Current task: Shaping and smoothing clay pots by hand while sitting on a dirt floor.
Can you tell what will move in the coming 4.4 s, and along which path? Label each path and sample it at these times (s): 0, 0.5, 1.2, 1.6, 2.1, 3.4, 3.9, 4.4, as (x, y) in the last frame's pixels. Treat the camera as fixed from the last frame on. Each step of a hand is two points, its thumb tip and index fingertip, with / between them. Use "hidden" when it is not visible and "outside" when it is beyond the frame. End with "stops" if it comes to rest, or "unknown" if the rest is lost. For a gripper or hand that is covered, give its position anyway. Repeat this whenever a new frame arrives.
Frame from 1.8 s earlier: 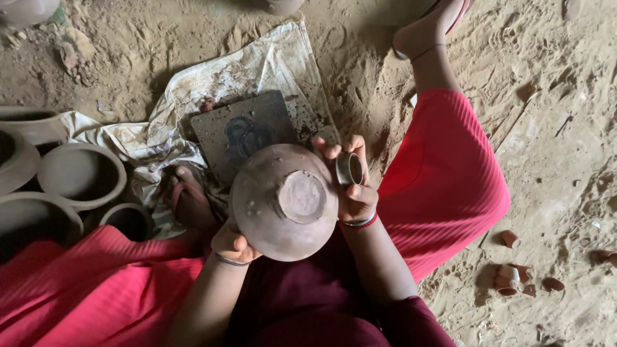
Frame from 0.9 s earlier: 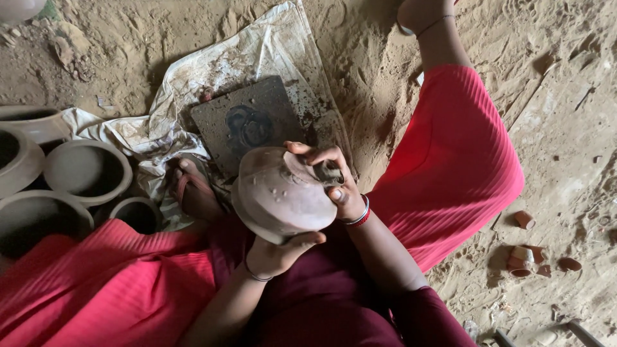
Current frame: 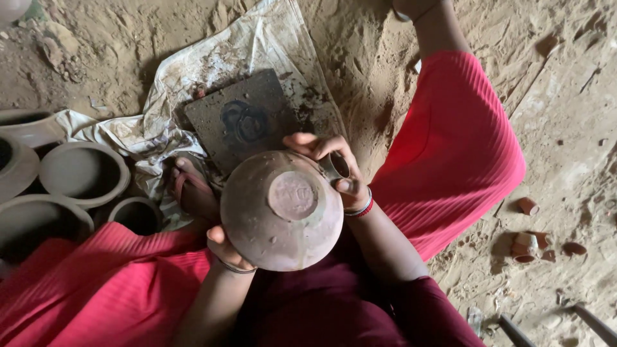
wide clay pot with angled sides: (281, 210) (280, 201) (241, 170) (245, 173) (266, 180) (245, 164) (261, 184) (230, 165)
metal ring scraper: (335, 166) (328, 179) (335, 149) (295, 175) (292, 173) (253, 214) (285, 145) (291, 193)
left hand: (215, 238)/(257, 211) (297, 260)/(277, 205) (201, 181)/(211, 165) (201, 173)/(218, 182) (234, 181)/(245, 200) (202, 170)/(231, 173) (219, 180)/(245, 185) (168, 180)/(194, 152)
right hand: (342, 183)/(323, 152) (332, 199)/(315, 170) (326, 156)/(331, 132) (302, 187)/(302, 144) (278, 209)/(294, 134) (242, 235)/(254, 190) (279, 172)/(283, 122) (282, 227)/(297, 169)

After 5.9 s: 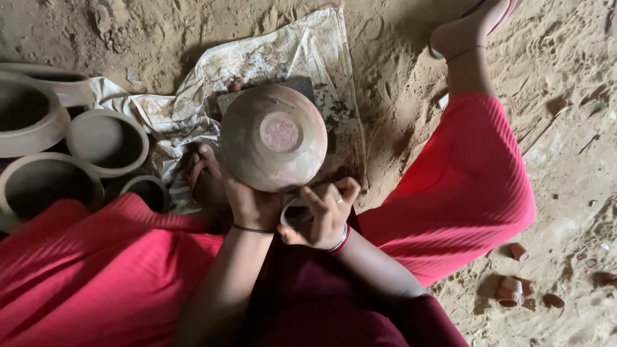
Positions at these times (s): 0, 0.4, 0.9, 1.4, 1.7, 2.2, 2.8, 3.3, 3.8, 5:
wide clay pot with angled sides: (274, 138) (274, 137) (271, 133) (275, 133) (293, 139) (299, 140) (309, 156) (313, 156) (297, 148) (282, 130)
metal ring scraper: (297, 214) (294, 212) (308, 196) (310, 198) (296, 201) (313, 187) (337, 173) (395, 134) hidden (385, 117)
left hand: (208, 150)/(251, 124) (219, 145)/(245, 124) (219, 144)/(242, 122) (223, 141)/(242, 121) (246, 138)/(273, 124) (256, 136)/(280, 124) (294, 152)/(305, 178) (297, 145)/(306, 125) (272, 144)/(277, 163) (271, 135)/(271, 133)
right hand: (278, 223)/(310, 182) (278, 219)/(307, 180) (288, 208)/(311, 168) (294, 210)/(312, 171) (287, 202)/(297, 155) (312, 174)/(314, 160) (341, 147)/(340, 143) (354, 123)/(352, 110) (390, 137)/(407, 129) (375, 122)/(388, 101)

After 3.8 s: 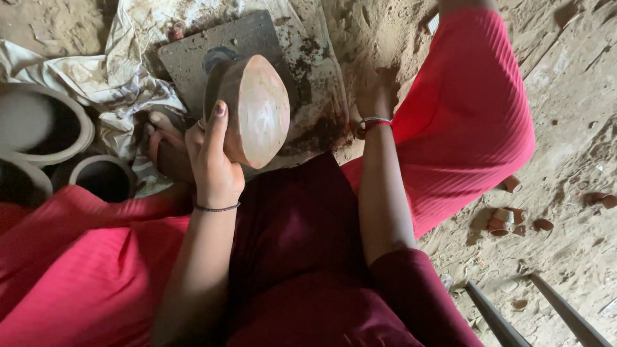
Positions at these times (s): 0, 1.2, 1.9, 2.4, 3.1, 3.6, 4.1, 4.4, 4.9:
wide clay pot with angled sides: (249, 111) (226, 91) (274, 116) (295, 129) (305, 144) (288, 140) (283, 143) (289, 163) (294, 167)
metal ring scraper: hidden (351, 58) (331, 120) (339, 83) (322, 86) (307, 163) (297, 186) (337, 171) (359, 190)
left hand: (215, 110)/(228, 133) (212, 99)/(213, 96) (264, 119)/(275, 136) (296, 162)/(298, 156) (318, 180)/(303, 190) (270, 153)/(280, 173) (254, 153)/(271, 169) (264, 159)/(257, 195) (254, 163)/(248, 186)
right hand: (361, 82)/(379, 69) (340, 65)/(352, 37) (317, 145)/(322, 94) (354, 94)/(328, 62) (346, 78)/(310, 77) (283, 182)/(301, 137) (288, 206)/(288, 165) (323, 197)/(328, 139) (347, 219)/(341, 164)

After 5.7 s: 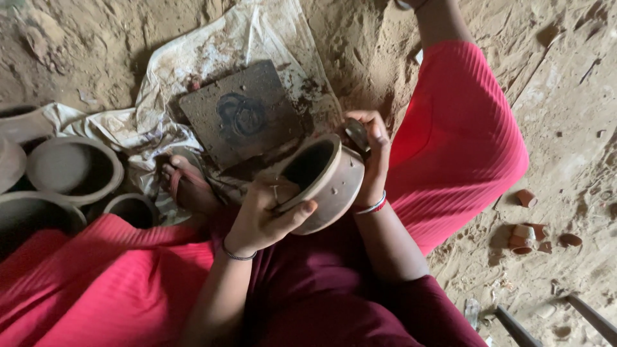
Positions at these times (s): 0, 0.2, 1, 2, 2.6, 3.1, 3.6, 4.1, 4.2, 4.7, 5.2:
wide clay pot with angled sides: (318, 183) (297, 168) (301, 183) (310, 189) (290, 175) (296, 179) (315, 188) (310, 183) (305, 180) (285, 175) (289, 163)
metal ring scraper: (357, 134) (330, 191) (346, 216) (373, 157) (322, 196) (331, 209) (359, 131) (338, 142) (328, 162) (304, 169) (292, 189)
left hand: (315, 208)/(296, 214) (301, 177)/(290, 203) (272, 174)/(271, 207) (261, 189)/(249, 212) (282, 171)/(273, 204) (280, 172)/(267, 205) (302, 202)/(275, 210) (274, 211)/(301, 199) (280, 212)/(293, 201) (282, 196)/(286, 205) (267, 206)/(301, 194)
right hand: (383, 135)/(350, 122) (317, 200)/(326, 154) (331, 231)/(330, 189) (387, 164)/(358, 142) (302, 210)/(314, 169) (320, 222)/(321, 181) (383, 119)/(349, 122) (337, 165)/(326, 123) (320, 193)/(316, 141) (304, 194)/(297, 143) (292, 217)/(284, 170)

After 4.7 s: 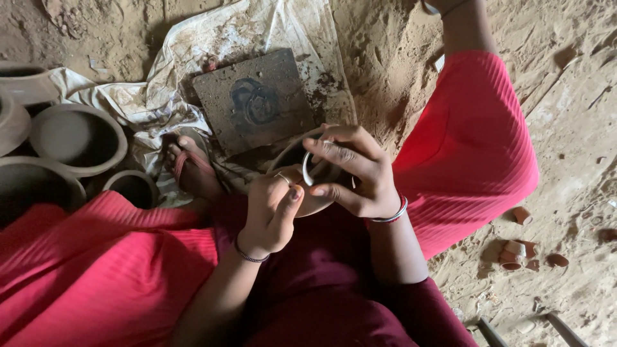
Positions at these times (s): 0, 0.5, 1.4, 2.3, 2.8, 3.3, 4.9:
wide clay pot with angled sides: (301, 172) (307, 160) (324, 177) outside hidden hidden hidden
metal ring scraper: (321, 168) (306, 187) (373, 120) (348, 104) (318, 83) (312, 85) (316, 95)
left hand: (299, 192)/(298, 203) (284, 201)/(313, 192) (336, 193)/(311, 201) outside unknown
right hand: (318, 193)/(316, 140) (303, 215)/(301, 166) (401, 121)/(366, 92) (369, 97)/(343, 87) (334, 72)/(311, 71) (325, 71)/(303, 71) (333, 85)/(311, 79)

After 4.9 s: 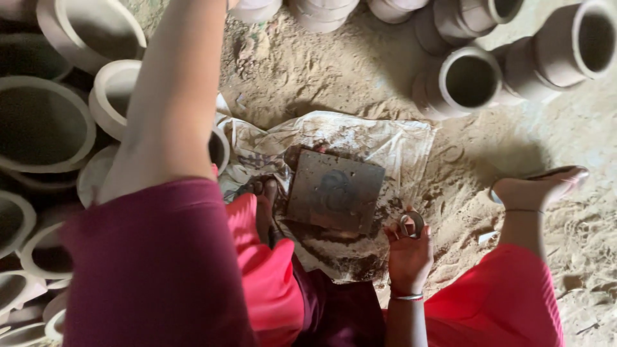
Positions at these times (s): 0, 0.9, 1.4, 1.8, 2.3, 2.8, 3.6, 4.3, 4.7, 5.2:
small gray clay pot: hidden (336, 182) (336, 187) (335, 189) (331, 180) (333, 189) (326, 182) (335, 182) (333, 180) (344, 167)
right hand: (430, 228)/(413, 211) (377, 205)/(370, 195) (374, 187)/(370, 178) (302, 182)/(311, 167) (377, 193)/(375, 181) (300, 185)/(306, 172) (363, 173)/(362, 166) (379, 175)/(378, 165) (342, 161)/(344, 154) (381, 175)/(380, 165)

